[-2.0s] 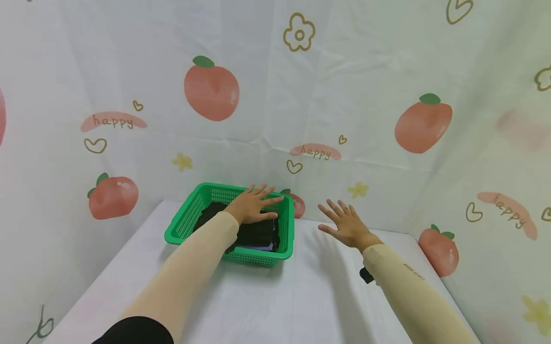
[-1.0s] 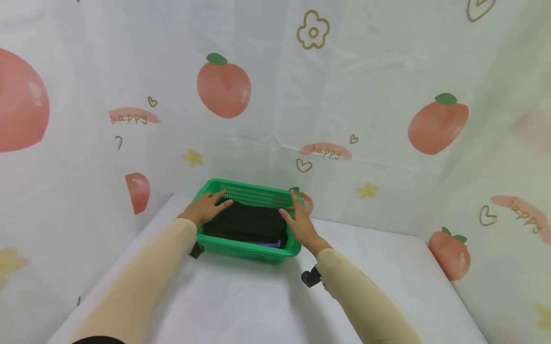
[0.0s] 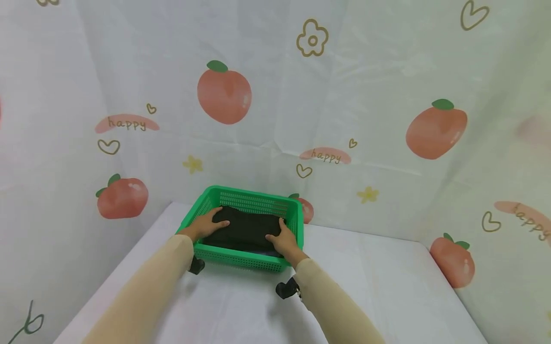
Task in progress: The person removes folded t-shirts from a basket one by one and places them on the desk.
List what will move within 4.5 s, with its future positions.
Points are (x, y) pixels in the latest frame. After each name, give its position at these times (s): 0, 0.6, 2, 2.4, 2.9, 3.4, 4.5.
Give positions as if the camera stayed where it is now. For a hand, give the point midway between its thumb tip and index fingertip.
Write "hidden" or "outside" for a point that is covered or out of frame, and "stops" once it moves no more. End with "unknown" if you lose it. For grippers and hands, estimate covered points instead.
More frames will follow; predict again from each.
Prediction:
folded black t-shirt: (246, 230) (246, 229) (246, 229) (247, 224) (260, 215) (284, 218) (316, 224)
left hand: (221, 217) (221, 216) (222, 218) (222, 210) (236, 204) (259, 206) (291, 208)
right hand: (271, 227) (270, 227) (267, 226) (270, 221) (285, 214) (310, 218) (341, 225)

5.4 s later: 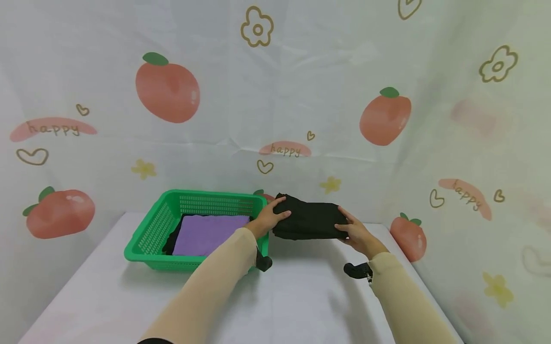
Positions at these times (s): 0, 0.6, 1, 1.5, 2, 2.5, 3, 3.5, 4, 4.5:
folded black t-shirt: (310, 219) (319, 231) (320, 234) (318, 241) stops
left hand: (286, 205) (296, 221) (295, 227) (292, 237) (291, 231) (284, 200) (217, 206) (195, 219) (194, 221) (192, 225)
right hand: (335, 217) (345, 227) (346, 231) (345, 240) (345, 235) (292, 210) (237, 221) (234, 225) (237, 225) (232, 230)

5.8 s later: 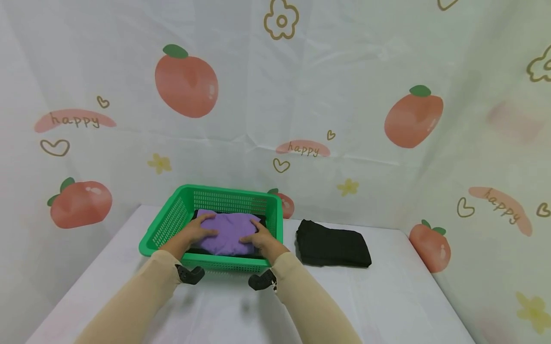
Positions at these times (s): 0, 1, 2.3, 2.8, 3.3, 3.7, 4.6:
folded purple t-shirt: (227, 233) (225, 223) (247, 235) (263, 244) (275, 256) (285, 262) (326, 276)
left hand: (211, 225) (205, 214) (221, 224) (236, 232) (249, 244) (257, 252) (295, 270)
right hand: (242, 230) (244, 223) (271, 229) (287, 239) (301, 255) (310, 261) (350, 269)

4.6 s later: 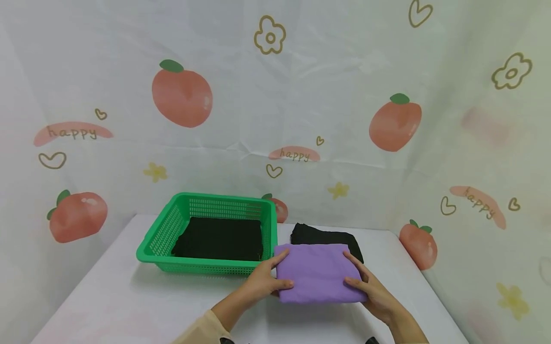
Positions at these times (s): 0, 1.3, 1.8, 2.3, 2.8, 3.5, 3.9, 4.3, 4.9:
folded purple t-shirt: (318, 273) (369, 289) (382, 287) (393, 289) stops
left hand: (289, 269) (342, 288) (356, 288) (366, 290) (362, 290) (347, 292) (281, 241) (208, 214) (195, 211)
right hand: (342, 267) (389, 278) (402, 276) (410, 280) (412, 285) (406, 273) (326, 237) (253, 229) (243, 229)

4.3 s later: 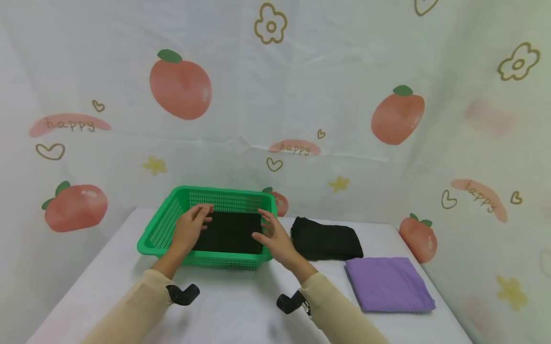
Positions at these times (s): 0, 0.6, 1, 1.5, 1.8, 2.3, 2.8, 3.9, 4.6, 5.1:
folded black t-shirt: (226, 232) (221, 232) (221, 232) (222, 232) (222, 232) (222, 233) (222, 233) (218, 224) (226, 221) (237, 227)
left hand: (209, 208) (195, 205) (197, 214) (197, 218) (197, 218) (201, 221) (194, 224) (184, 209) (191, 211) (202, 215)
right hand: (254, 223) (244, 223) (242, 227) (243, 228) (243, 227) (241, 231) (239, 229) (244, 213) (256, 210) (266, 218)

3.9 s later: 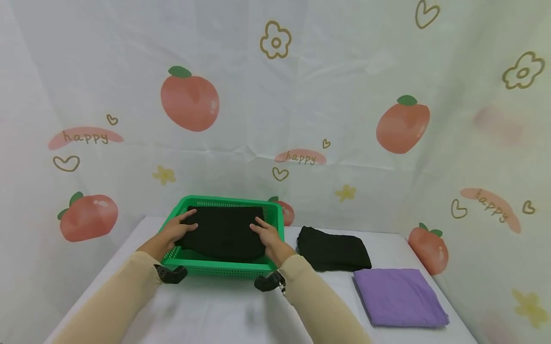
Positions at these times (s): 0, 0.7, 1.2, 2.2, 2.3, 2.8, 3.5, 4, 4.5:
folded black t-shirt: (224, 232) (232, 230) (243, 235) (264, 250) (266, 251) (280, 259) (303, 273) (321, 284) (331, 292)
left hand: (192, 217) (198, 220) (208, 224) (233, 237) (236, 239) (247, 247) (267, 262) (286, 275) (297, 288)
right hand: (250, 222) (261, 219) (272, 226) (297, 242) (299, 244) (312, 252) (336, 265) (357, 276) (364, 288)

